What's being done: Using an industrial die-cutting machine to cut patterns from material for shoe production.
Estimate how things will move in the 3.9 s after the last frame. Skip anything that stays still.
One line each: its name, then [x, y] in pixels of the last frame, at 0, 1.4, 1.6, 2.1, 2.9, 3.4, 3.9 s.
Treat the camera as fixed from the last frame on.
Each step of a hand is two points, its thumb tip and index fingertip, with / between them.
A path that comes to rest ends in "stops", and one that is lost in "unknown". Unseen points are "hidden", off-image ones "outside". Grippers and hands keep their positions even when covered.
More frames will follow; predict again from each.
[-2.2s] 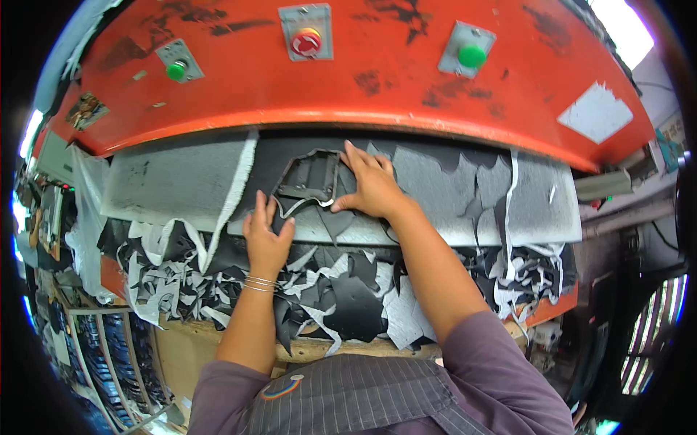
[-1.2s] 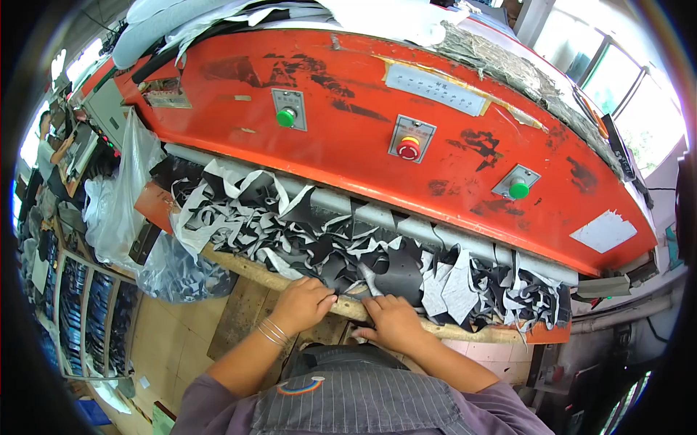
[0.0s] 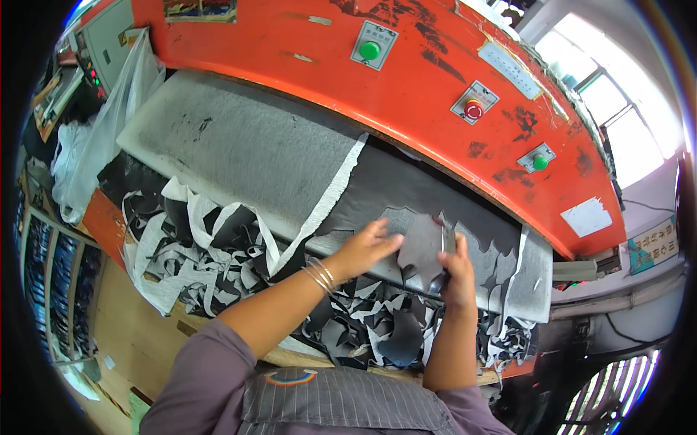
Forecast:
metal cutting die: [441, 250] [373, 188] [370, 185] [369, 194] [377, 185] [373, 189] [368, 185]
cut leather piece with white backing: [420, 248] [334, 317] stops
left hand: [402, 240]/[394, 226] [344, 229]/[327, 186] [342, 225]/[327, 181] [334, 229]/[319, 186] [331, 192]/[342, 162] [330, 212]/[335, 177] [328, 219]/[331, 186]
right hand: [439, 255]/[439, 231] [384, 214]/[397, 185] [380, 185]/[377, 165] [395, 193]/[400, 185] [387, 209]/[402, 179] [392, 212]/[407, 184] [393, 204]/[402, 183]

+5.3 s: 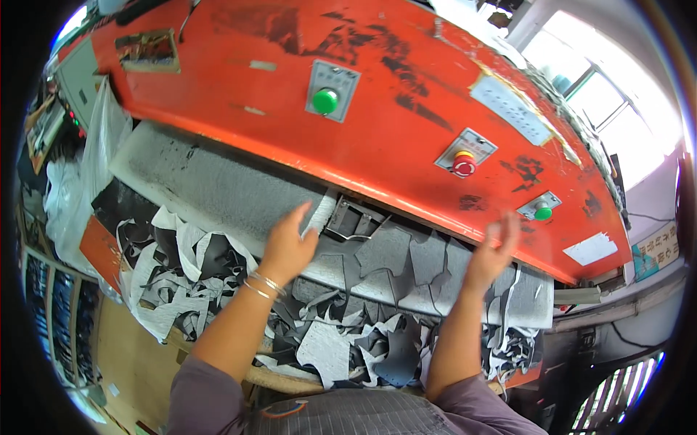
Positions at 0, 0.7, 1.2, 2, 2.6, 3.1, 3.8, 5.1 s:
metal cutting die: [355, 220] hidden hidden [411, 253] [509, 331] [515, 340] hidden hidden
black leather sheet with white edges: [414, 232] [414, 232] [414, 232] [414, 232] [414, 232] [414, 232] [414, 232] [456, 228]
sliding press table with grey cutting board: [332, 256] [347, 255] [351, 243] [343, 235] stops
black perforated cut leather piece: hidden hidden hidden [391, 285] [377, 315] [376, 322] [360, 348] [369, 338]
left hand: [317, 227]/[313, 203] [311, 364]/[299, 362] [308, 360]/[296, 359] [330, 282]/[329, 254] [394, 313]/[394, 293] [395, 328]/[393, 287] [390, 381]/[365, 344] [327, 273]/[311, 241]
right hand: [492, 228]/[509, 216] [355, 387]/[368, 363] [360, 387]/[369, 362] [411, 277]/[415, 273] [496, 336]/[495, 337] [506, 332]/[512, 328] [461, 375]/[458, 361] [502, 294]/[516, 282]

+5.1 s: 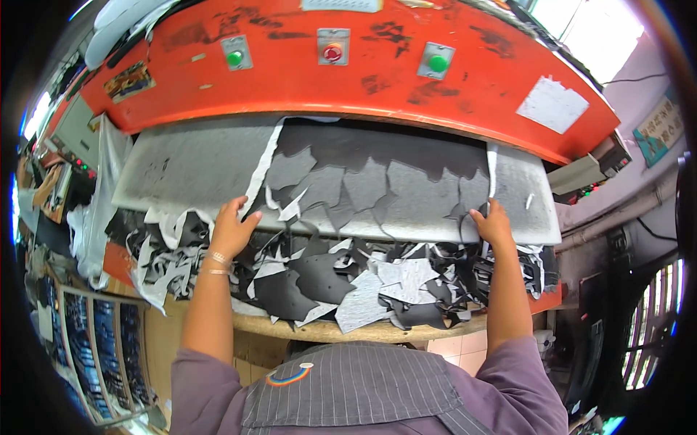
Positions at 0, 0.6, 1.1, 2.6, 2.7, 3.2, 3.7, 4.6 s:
black leather sheet with white edges: [381, 152] [388, 154] [402, 172] [362, 160] stops
left hand: [260, 219]/[245, 198] [253, 212]/[242, 209] [225, 232]/[213, 224] [266, 195]/[261, 170] [263, 192]/[263, 173] [262, 195]/[265, 187] [266, 186]/[266, 179] [269, 194]/[254, 165]
right hand: [470, 213]/[488, 197] [487, 222]/[490, 212] [510, 251]/[515, 240] [305, 199]/[304, 192] [307, 197]/[305, 187] [315, 192]/[328, 152] [316, 189]/[328, 151] [297, 161]/[298, 160]

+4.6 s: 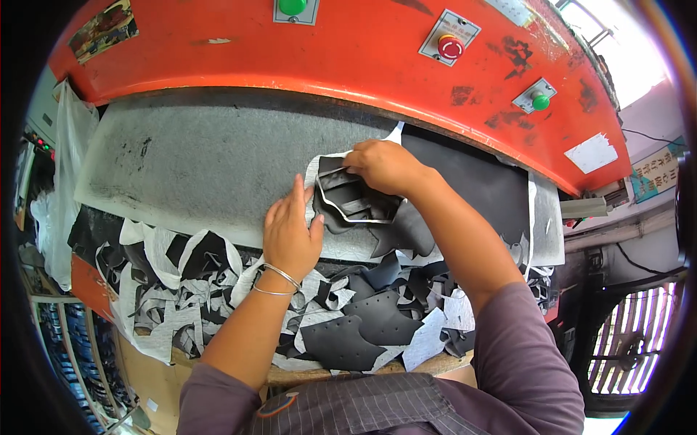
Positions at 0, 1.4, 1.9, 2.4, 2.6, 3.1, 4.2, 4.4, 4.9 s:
metal cutting die: [357, 196] [357, 184] [356, 181] [360, 196] [364, 194] [355, 194] [362, 180] stops
left hand: [317, 219]/[298, 175] [316, 215]/[310, 186] [311, 182]/[312, 154] [308, 189]/[309, 156] [312, 217]/[317, 185] [316, 216]/[317, 193] [311, 213]/[310, 178] stops
right hand: [357, 172]/[356, 169] [394, 205]/[410, 173] [367, 219]/[390, 205] [397, 222]/[387, 204] [393, 205]/[393, 185] [365, 226]/[385, 200] [390, 206]/[400, 162] stops

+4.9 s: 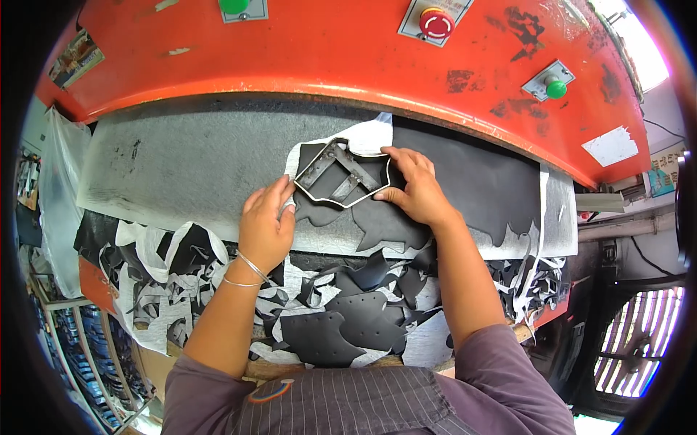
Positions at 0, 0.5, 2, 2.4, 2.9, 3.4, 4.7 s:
metal cutting die: [341, 173] [344, 231] [327, 201] [482, 247] [399, 312] [401, 223] [405, 216]
black perforated cut leather piece: hidden hidden hidden [447, 209] [300, 320] [282, 302] [282, 302]
left hand: [288, 211]/[284, 178] [240, 211]/[239, 197] [328, 264]/[323, 239] [364, 290]/[347, 239] [303, 331]/[293, 309] [359, 274]/[350, 240] [373, 290]/[370, 272]
right hand: [377, 199]/[385, 152] [568, 220]/[587, 191] [352, 231]/[351, 216] [467, 264]/[467, 255] [403, 320]/[409, 312] [423, 249]/[421, 237] [410, 249]/[436, 219]

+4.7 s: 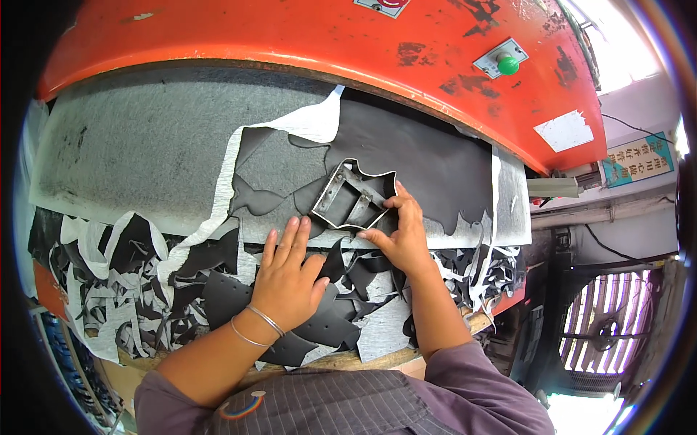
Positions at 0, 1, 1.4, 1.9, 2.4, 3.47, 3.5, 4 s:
metal cutting die: [355, 198] [349, 203] [347, 197] [347, 196] [343, 190] [354, 205] [354, 205] hidden
left hand: [323, 282]/[319, 263] [317, 291]/[310, 273] [322, 283]/[313, 266] [324, 284]/[311, 270] [324, 286]/[312, 272] [316, 281]/[301, 259] [310, 274]/[294, 252] unknown
right hand: [361, 236]/[388, 204] [382, 194]/[387, 204] [373, 209]/[389, 201] [362, 240]/[376, 185] [356, 240]/[376, 176] [395, 232]/[436, 176] [424, 221]/[471, 174] [620, 219]/[633, 213]

